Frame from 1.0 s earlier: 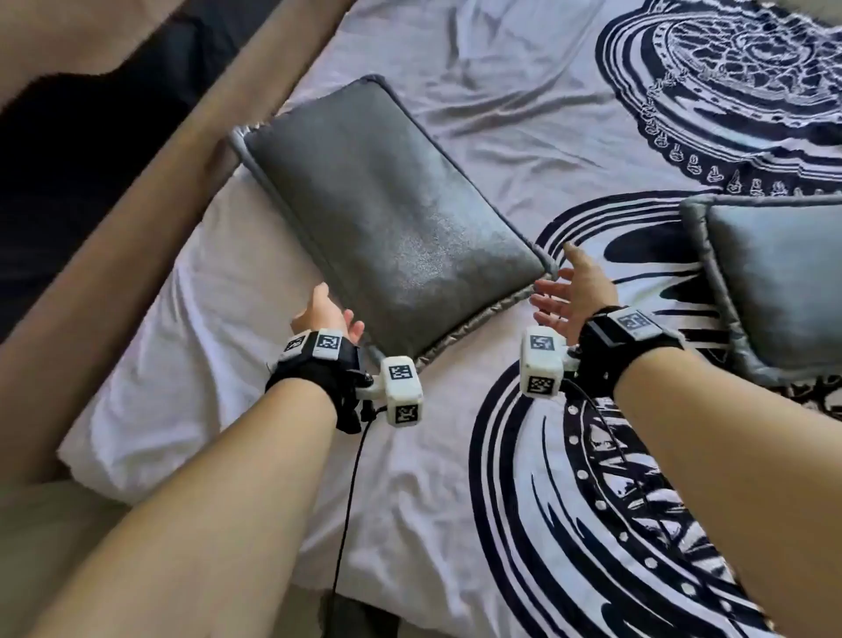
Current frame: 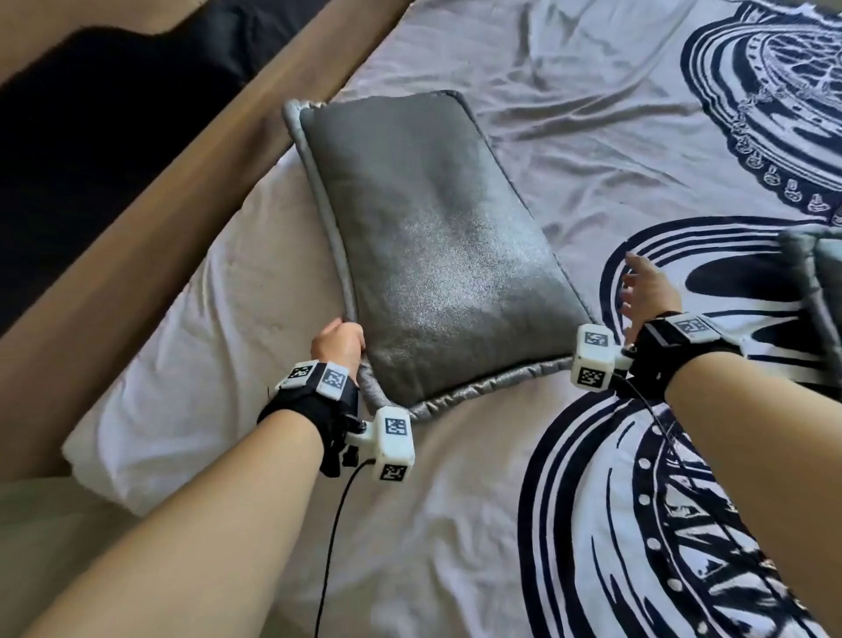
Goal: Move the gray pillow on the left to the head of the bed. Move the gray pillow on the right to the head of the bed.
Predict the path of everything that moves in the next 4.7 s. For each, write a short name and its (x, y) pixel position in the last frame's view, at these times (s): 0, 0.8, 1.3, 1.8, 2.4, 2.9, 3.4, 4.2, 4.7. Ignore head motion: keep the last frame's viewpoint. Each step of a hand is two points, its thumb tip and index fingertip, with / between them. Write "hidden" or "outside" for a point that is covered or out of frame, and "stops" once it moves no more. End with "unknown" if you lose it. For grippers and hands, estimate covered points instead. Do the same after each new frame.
gray pillow: (434, 250) (354, 255) (334, 220) (349, 218) (315, 206) stops
left hand: (368, 342)/(375, 327) (184, 257)/(201, 258) (147, 205)/(155, 218) (155, 241)/(180, 247) (352, 227)/(355, 224) (619, 294)/(635, 299) outside outside outside
right hand: (623, 243)/(618, 276) (436, 264)/(447, 327) (378, 237)/(389, 280) (350, 246)/(384, 298) (511, 277)/(505, 308) outside/(778, 408) outside outside outside

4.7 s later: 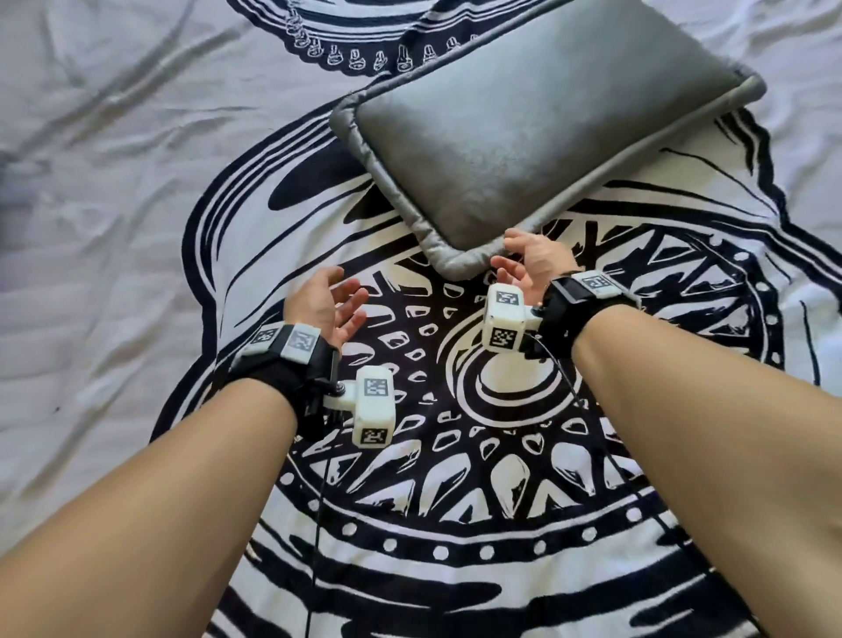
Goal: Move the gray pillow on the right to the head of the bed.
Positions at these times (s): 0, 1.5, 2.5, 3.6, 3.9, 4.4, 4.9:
gray pillow: (542, 121) (516, 277) (461, 334) (55, 351) outside (24, 354) (60, 365)
left hand: (347, 270)/(351, 273) (442, 267)/(437, 262) (350, 295)/(346, 318) unknown
right hand: (508, 246)/(503, 233) (642, 291)/(654, 338) (561, 319)/(587, 337) unknown

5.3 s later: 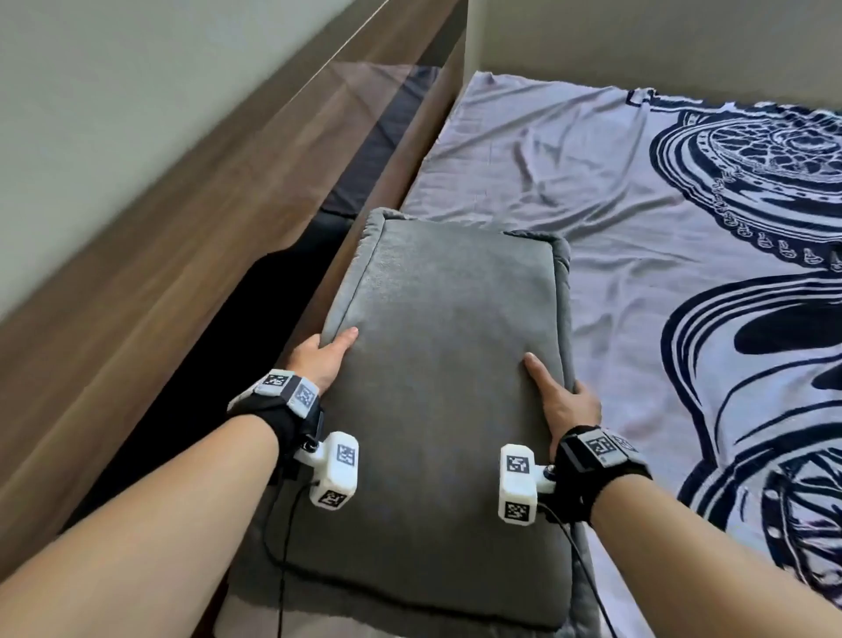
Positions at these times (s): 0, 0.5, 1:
gray pillow: (441, 401) (407, 357) (401, 355)
left hand: (360, 326)/(347, 344) (335, 308)/(331, 312) (326, 308)/(313, 315)
right hand: (525, 352)/(538, 374) (481, 323)/(498, 339) (454, 322)/(487, 350)

